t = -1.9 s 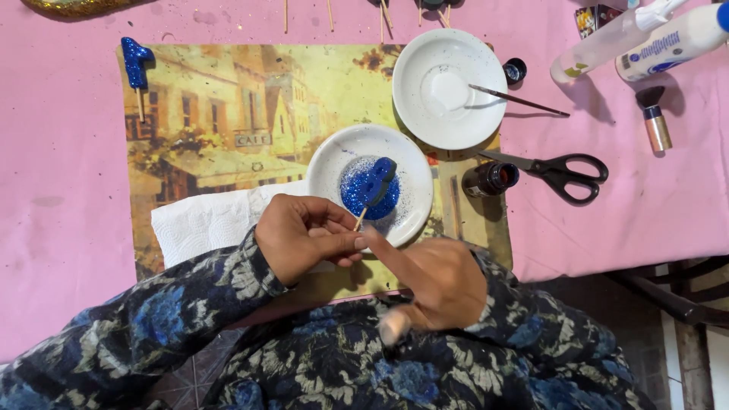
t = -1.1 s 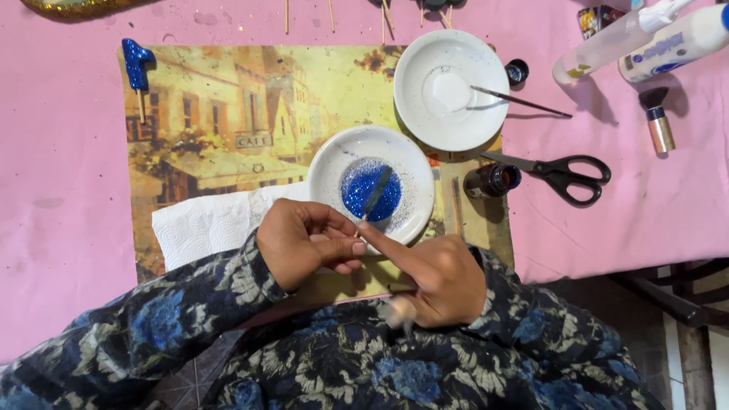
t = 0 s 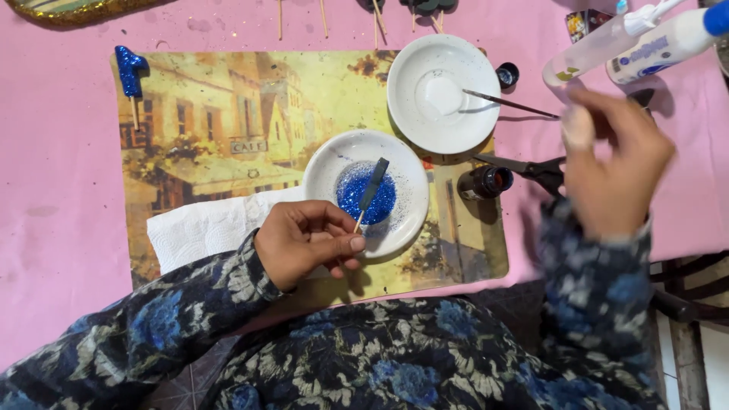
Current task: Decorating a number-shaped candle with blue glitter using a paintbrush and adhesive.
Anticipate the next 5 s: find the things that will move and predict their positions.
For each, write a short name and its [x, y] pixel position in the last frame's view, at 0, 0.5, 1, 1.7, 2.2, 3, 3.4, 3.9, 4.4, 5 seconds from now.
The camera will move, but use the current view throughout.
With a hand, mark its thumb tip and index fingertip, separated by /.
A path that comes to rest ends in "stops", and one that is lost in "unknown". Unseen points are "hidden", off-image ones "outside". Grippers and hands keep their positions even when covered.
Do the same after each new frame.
thin brown paintbrush: [511, 104] [508, 106] [547, 69] [563, 49] [546, 50] [570, 55] [534, 210] [467, 270] [463, 270] [493, 208]
right hand: [564, 124]/[566, 96] [506, 113]/[505, 103] [553, 124]/[548, 104] [541, 48]/[527, 59] [535, 46]/[530, 57] [560, 63]/[564, 58] [513, 266]/[512, 205] [438, 273]/[430, 253] [432, 275]/[424, 252] [450, 225]/[448, 205]

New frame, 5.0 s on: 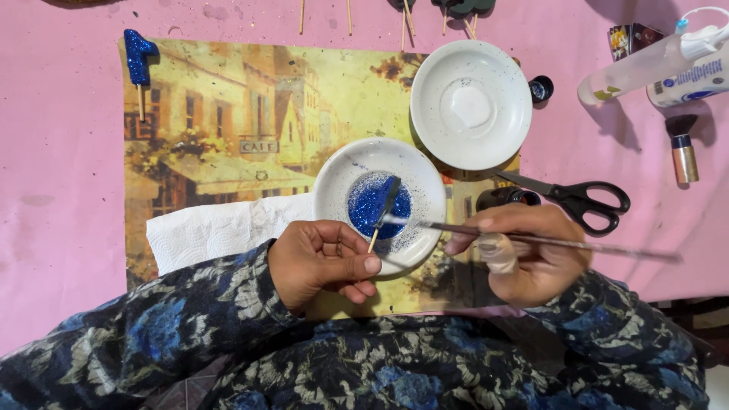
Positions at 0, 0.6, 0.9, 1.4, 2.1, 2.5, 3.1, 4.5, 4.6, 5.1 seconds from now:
thin brown paintbrush: [533, 239] [512, 194] [515, 209] [526, 243] [551, 275] [548, 282] [587, 105] [557, 235] [560, 242] [552, 254]
right hand: [477, 247]/[474, 226] [498, 195]/[491, 200] [492, 210]/[487, 216] [486, 261]/[484, 236] [497, 285]/[484, 250] [495, 309]/[483, 255] [569, 106]/[570, 105] [510, 268]/[506, 214] [510, 260]/[508, 219] [501, 269]/[494, 229]

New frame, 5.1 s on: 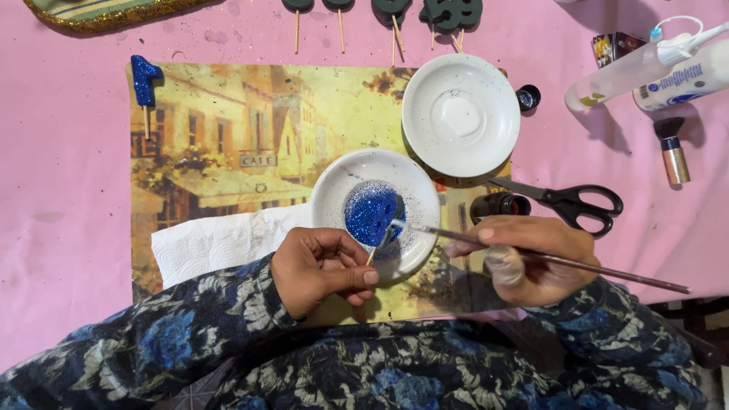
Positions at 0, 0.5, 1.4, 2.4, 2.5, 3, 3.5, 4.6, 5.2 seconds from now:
blue glitter number 8 candle: [386, 220] [386, 222] [385, 231] [387, 230] [384, 223] [381, 216] [381, 217] [388, 247] [389, 246]
thin brown paintbrush: [540, 256] [541, 260] [542, 284] [561, 137] [574, 114] [590, 93] [558, 102] [562, 224] [555, 223]
left hand: [379, 278]/[367, 271] [378, 279]/[369, 269] [377, 281]/[365, 272] [375, 275]/[366, 266] [373, 271]/[365, 261] [373, 265]/[366, 254] [372, 267]/[365, 257] [371, 261]/[367, 258] [374, 265]/[369, 261]
right hand: [492, 272]/[484, 233] [493, 266]/[483, 237] [508, 313]/[495, 260] [563, 143]/[554, 130] [548, 109]/[545, 112] [567, 86]/[569, 91] [563, 84]/[550, 100] [525, 254]/[517, 224] [528, 259]/[517, 219]

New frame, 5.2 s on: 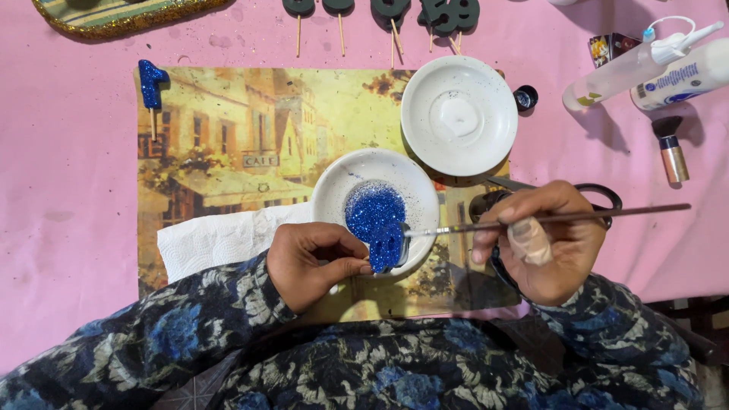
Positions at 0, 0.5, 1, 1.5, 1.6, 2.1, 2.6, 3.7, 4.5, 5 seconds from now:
blue glitter number 8 candle: [387, 246] [387, 237] [386, 233] [386, 245] [384, 246] [384, 252] [385, 257] [391, 229] [385, 213] [384, 213]
thin brown paintbrush: [547, 220] [546, 241] [545, 268] [529, 230] [525, 222] [514, 216] [516, 206] [586, 231] [536, 278] [498, 272]
left hand: [372, 265]/[368, 261] [376, 273]/[367, 266] [376, 275]/[366, 269] [368, 253]/[365, 249] [368, 254]/[366, 246] [367, 255]/[365, 248] [367, 256]/[365, 250] [358, 243]/[355, 232] [356, 244]/[347, 239] [357, 245]/[347, 241]
right hand: [520, 256]/[511, 217] [505, 279]/[504, 233] [503, 304]/[494, 255] [508, 255]/[497, 233] [511, 237]/[494, 228] [502, 217]/[490, 223] [501, 210]/[491, 215] [578, 280]/[554, 221] [490, 298]/[480, 253] [468, 278]/[461, 256]

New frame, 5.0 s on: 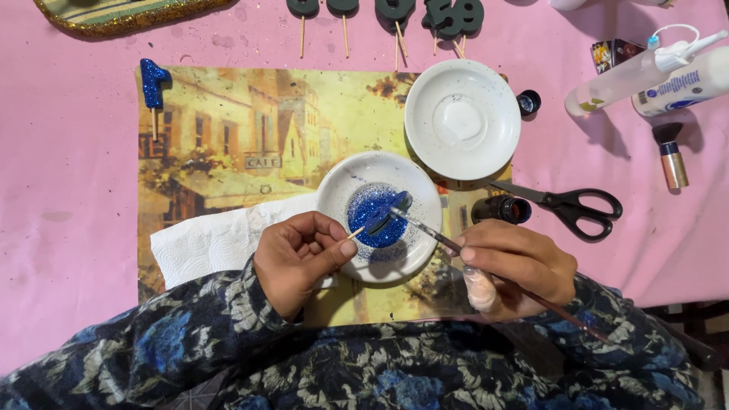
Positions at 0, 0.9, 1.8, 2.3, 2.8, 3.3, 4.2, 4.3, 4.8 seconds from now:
thin brown paintbrush: [501, 274] [562, 222] [558, 103] [571, 224] [496, 288] [473, 294] [483, 280] [475, 286] [472, 295]
right hand: [472, 281]/[465, 258] [514, 274]/[511, 227] [564, 79]/[553, 105] [565, 257]/[555, 199] [457, 275]/[458, 258] [441, 283]/[439, 271] [450, 274]/[446, 258] [440, 283]/[438, 268] [441, 288]/[437, 275]

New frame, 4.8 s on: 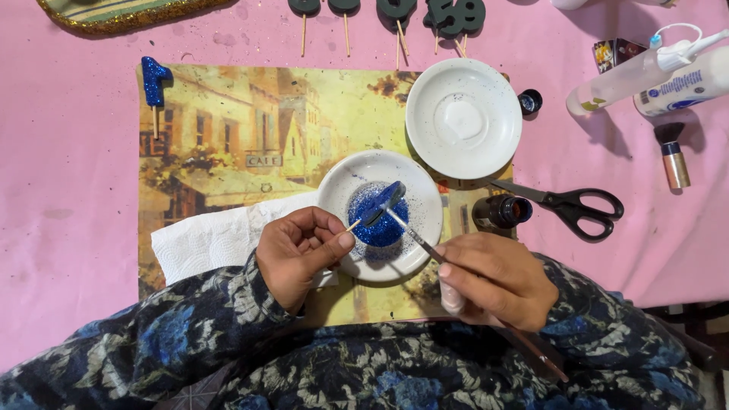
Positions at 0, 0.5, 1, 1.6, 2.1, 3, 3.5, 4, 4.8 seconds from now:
thin brown paintbrush: [475, 293] [475, 289] [475, 286] [468, 292] [458, 290] [430, 287] [468, 286] [469, 287] [466, 293]
right hand: [444, 286]/[440, 273] [443, 281]/[439, 268] [443, 280]/[438, 265] [440, 293]/[431, 282] [436, 294]/[422, 280] [414, 292]/[401, 280] [437, 297]/[431, 276] [442, 293]/[432, 264] [440, 300]/[427, 271]

